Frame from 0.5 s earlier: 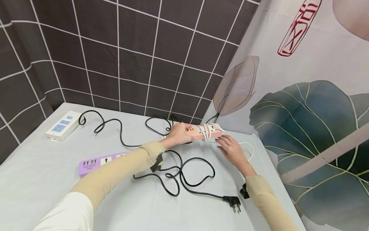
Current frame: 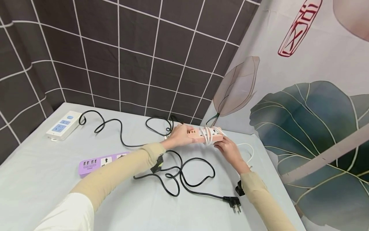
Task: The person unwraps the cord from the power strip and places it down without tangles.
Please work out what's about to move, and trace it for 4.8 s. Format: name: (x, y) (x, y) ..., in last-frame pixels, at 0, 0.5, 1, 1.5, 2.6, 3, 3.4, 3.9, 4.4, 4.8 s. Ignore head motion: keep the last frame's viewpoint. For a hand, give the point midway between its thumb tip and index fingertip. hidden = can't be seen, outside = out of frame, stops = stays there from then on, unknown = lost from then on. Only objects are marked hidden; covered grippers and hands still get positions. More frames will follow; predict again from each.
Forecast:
pink power strip with white cord: (202, 135) (203, 135) (201, 139) (200, 139) (195, 129) (197, 132) stops
left hand: (198, 135) (199, 135) (197, 139) (196, 140) (191, 130) (193, 132) (194, 132) (196, 133) (195, 134) (194, 135)
right hand: (217, 146) (224, 139) (227, 134) (233, 134) (240, 152) (239, 152) (230, 142) (215, 143) (220, 145) (226, 138)

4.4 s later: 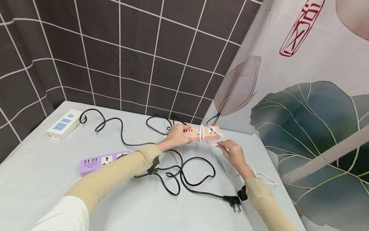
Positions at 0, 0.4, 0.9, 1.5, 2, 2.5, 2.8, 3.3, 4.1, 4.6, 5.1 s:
pink power strip with white cord: (199, 133) (199, 134) (197, 135) (193, 127) (195, 124) (194, 123) (194, 124) (195, 126) (200, 131) (200, 137) (200, 136)
left hand: (195, 134) (195, 134) (193, 136) (188, 129) (190, 126) (190, 126) (190, 126) (191, 127) (195, 130) (196, 135) (196, 135)
right hand: (221, 145) (226, 138) (231, 137) (234, 147) (235, 149) (227, 140) (221, 130) (215, 131) (230, 138) (234, 133) (240, 134)

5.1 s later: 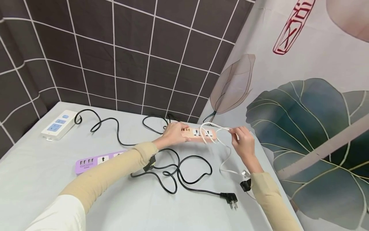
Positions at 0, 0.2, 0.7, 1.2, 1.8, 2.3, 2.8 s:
pink power strip with white cord: (196, 134) (195, 132) (192, 124) (197, 124) (203, 134) (202, 136) (196, 136)
left hand: (192, 133) (191, 131) (187, 125) (192, 125) (199, 132) (198, 135) (193, 136)
right hand: (235, 132) (239, 135) (242, 146) (242, 146) (248, 134) (268, 135) (273, 142)

